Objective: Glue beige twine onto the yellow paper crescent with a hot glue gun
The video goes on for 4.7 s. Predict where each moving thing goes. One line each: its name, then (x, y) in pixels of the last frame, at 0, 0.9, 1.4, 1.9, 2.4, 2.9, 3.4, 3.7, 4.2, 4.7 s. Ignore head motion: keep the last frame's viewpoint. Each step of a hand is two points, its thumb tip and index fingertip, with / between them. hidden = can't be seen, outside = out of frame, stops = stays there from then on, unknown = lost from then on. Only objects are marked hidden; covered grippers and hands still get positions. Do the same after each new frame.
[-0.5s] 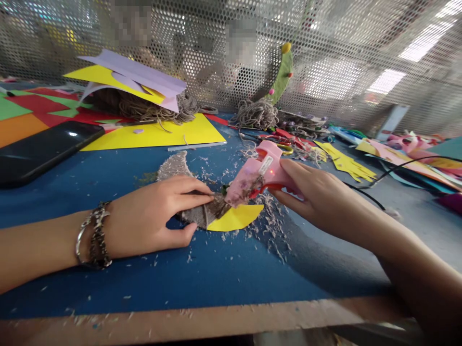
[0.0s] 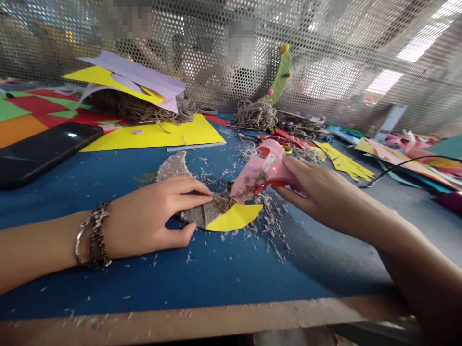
pink hot glue gun: (266, 169) (272, 164) (310, 145) (338, 178) stops
strand of beige twine: hidden (241, 177) (241, 177) (241, 177) (226, 187) (227, 189) (228, 189) (228, 193) (230, 196) (231, 199)
left hand: (194, 220)/(213, 200) (193, 219)/(214, 200) (193, 220)/(215, 201) (200, 232)/(217, 201) (202, 228)/(217, 193) (203, 226)/(217, 181) (203, 222)/(219, 182) (201, 222)/(221, 186) (204, 222)/(222, 187) (207, 223)/(221, 193)
right hand: (273, 187)/(283, 183) (279, 180)/(286, 174) (306, 163)/(331, 162) (336, 171)/(350, 174) (218, 197)/(205, 186) (225, 184)/(218, 186) (233, 188)/(227, 192) (234, 198)/(231, 201) (231, 201)/(236, 207) (237, 204)/(244, 211)

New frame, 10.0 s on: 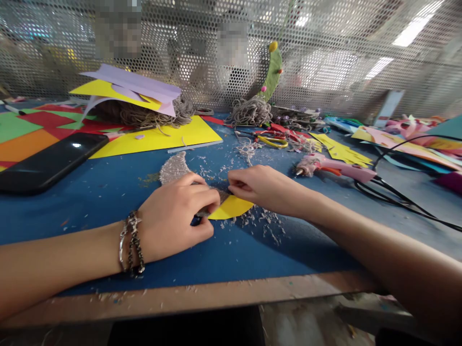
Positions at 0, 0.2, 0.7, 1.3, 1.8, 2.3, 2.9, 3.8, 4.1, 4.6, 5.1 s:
strand of beige twine: (229, 186) (229, 186) (231, 186) (219, 194) (219, 196) (219, 193) (219, 196) stops
left hand: (202, 213)/(208, 216) (202, 213)/(205, 219) (203, 213)/(204, 220) (201, 213)/(204, 217) (200, 213)/(206, 210) (200, 213)/(207, 206) (200, 213)/(209, 203) (202, 216)/(209, 201) (203, 214)/(212, 195) (201, 214)/(213, 198) (201, 213)/(207, 216)
right hand: (231, 186)/(239, 192) (232, 186)/(240, 192) (236, 188)/(241, 189) (223, 195)/(220, 195) (224, 197)/(219, 196) (227, 192)/(218, 195) (224, 200)/(219, 197) (230, 190)/(219, 196) (227, 195)/(221, 198) stops

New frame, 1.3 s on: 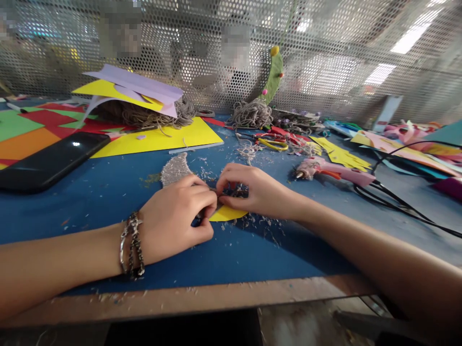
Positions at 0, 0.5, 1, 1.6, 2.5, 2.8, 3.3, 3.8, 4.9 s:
left hand: (202, 215)/(206, 219) (201, 215)/(207, 212) (201, 215)/(208, 208) (201, 215)/(210, 205) (203, 218)/(210, 202) (204, 216)/(214, 196) (202, 216)/(214, 200) (203, 215)/(208, 218) (201, 215)/(210, 204)

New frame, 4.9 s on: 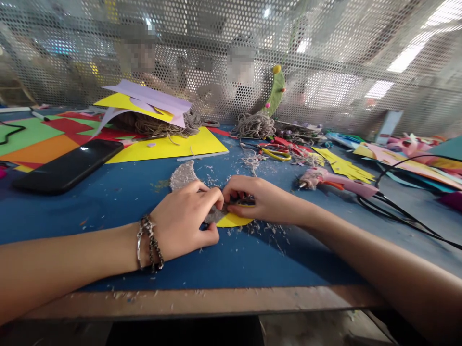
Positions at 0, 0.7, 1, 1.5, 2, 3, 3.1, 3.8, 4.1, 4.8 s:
yellow paper crescent partly wrapped in twine: (212, 212) (212, 213) (214, 210) (212, 207) (210, 206) (209, 199) (209, 199) (210, 197) (209, 205) (210, 208)
strand of beige twine: (226, 205) (229, 201) (240, 198) (240, 198) (240, 198) hidden hidden (251, 183) (248, 184) (232, 204)
left hand: (207, 221)/(216, 211) (207, 221)/(216, 213) (204, 199)/(208, 204) (192, 162)/(197, 173) (197, 186)/(211, 183) (204, 200)/(212, 183) (204, 200)/(213, 184) (203, 197)/(208, 198) (207, 236)/(222, 204) (221, 228)/(221, 210)
right hand: (231, 207)/(226, 205) (240, 199)/(228, 204) (244, 183)/(232, 189) (240, 183)/(233, 183) (233, 195)/(228, 196) (241, 200)/(239, 198) (242, 199)/(240, 197) (255, 214)/(246, 223) (238, 229)/(238, 233) (233, 214)/(236, 219)

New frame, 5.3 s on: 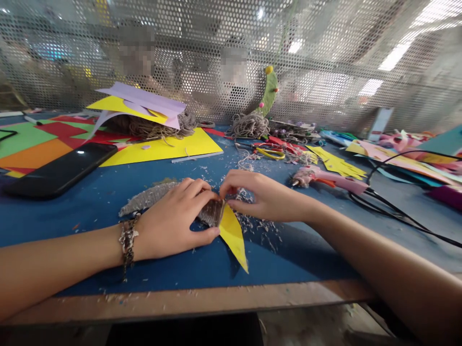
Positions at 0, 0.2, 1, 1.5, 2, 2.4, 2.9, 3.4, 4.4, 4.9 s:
yellow paper crescent partly wrapped in twine: (206, 210) (205, 209) (206, 210) (206, 210) (206, 210) (207, 209) (205, 209) (206, 210) (197, 204) (201, 200)
strand of beige twine: (225, 201) (234, 197) (242, 192) stops
left hand: (217, 227)/(218, 203) (217, 227)/(219, 202) (218, 229)/(219, 204) (216, 229)/(220, 203) (215, 229)/(220, 203) (216, 230)/(220, 203) (215, 228)/(221, 204) (215, 228)/(221, 203) (194, 216)/(210, 196) (226, 212)/(215, 201)
right hand: (233, 200)/(225, 200) (239, 185)/(231, 181) (249, 263)/(252, 273) (296, 206)/(297, 214) (298, 168)/(296, 184) (284, 146)/(286, 153) (270, 159)/(270, 163) (276, 163)/(280, 169) (299, 145)/(310, 160) (345, 190)/(355, 190)

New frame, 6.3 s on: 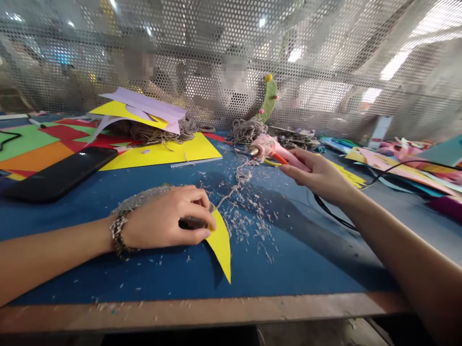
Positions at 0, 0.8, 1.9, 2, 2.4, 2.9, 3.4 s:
pink hot glue gun: (274, 151) (250, 177) (240, 184) (240, 185) (242, 183) (244, 178) (247, 174)
left hand: (208, 228)/(215, 229) (200, 216)/(206, 222) (193, 214)/(192, 220) stops
right hand: (275, 166)/(282, 168) (258, 193)/(262, 182) (253, 199)/(249, 180) (254, 198)/(249, 179) (254, 196)/(251, 178) (257, 191)/(255, 174) (259, 187)/(257, 168)

